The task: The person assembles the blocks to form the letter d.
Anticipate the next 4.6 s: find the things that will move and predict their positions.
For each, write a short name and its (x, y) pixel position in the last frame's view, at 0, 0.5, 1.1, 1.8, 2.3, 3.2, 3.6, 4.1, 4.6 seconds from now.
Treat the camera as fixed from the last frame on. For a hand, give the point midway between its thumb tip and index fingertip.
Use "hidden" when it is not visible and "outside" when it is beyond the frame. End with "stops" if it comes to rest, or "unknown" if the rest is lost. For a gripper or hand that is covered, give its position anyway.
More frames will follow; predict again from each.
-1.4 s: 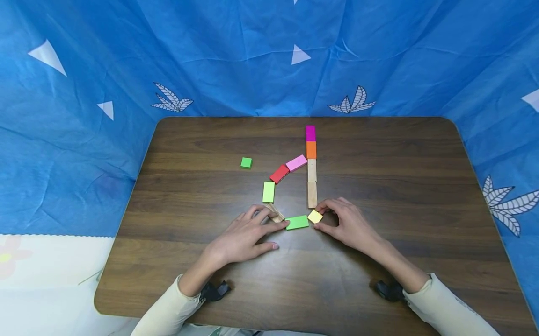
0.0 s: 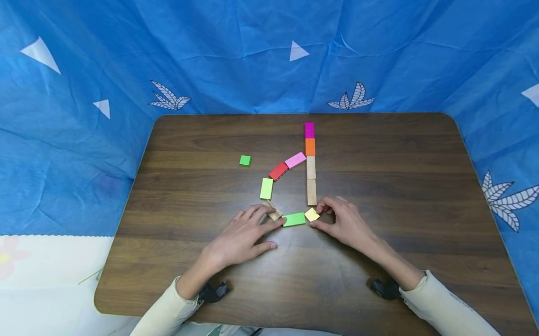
left hand: (281, 235) (280, 235) (279, 234) (279, 234) (279, 234) (274, 226) (258, 202) (242, 164) (243, 161)
right hand: (314, 221) (314, 221) (313, 219) (312, 220) (313, 218) (322, 199) (319, 182) (312, 173) (313, 166)

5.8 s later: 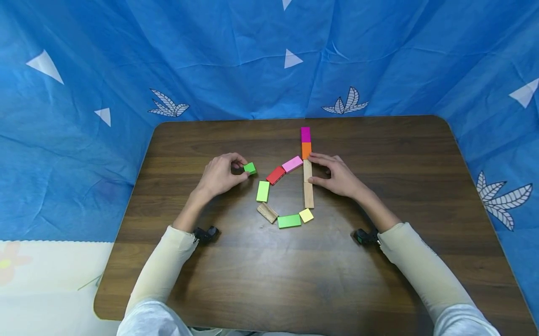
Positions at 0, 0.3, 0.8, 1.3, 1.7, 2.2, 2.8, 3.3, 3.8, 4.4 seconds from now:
small green square block: (249, 169) (257, 173) (282, 189) (301, 203) (312, 214) (320, 218) (322, 216) (321, 215) stops
left hand: (244, 169) (253, 174) (279, 191) (298, 207) (311, 215) (320, 218) (321, 220) (317, 238) stops

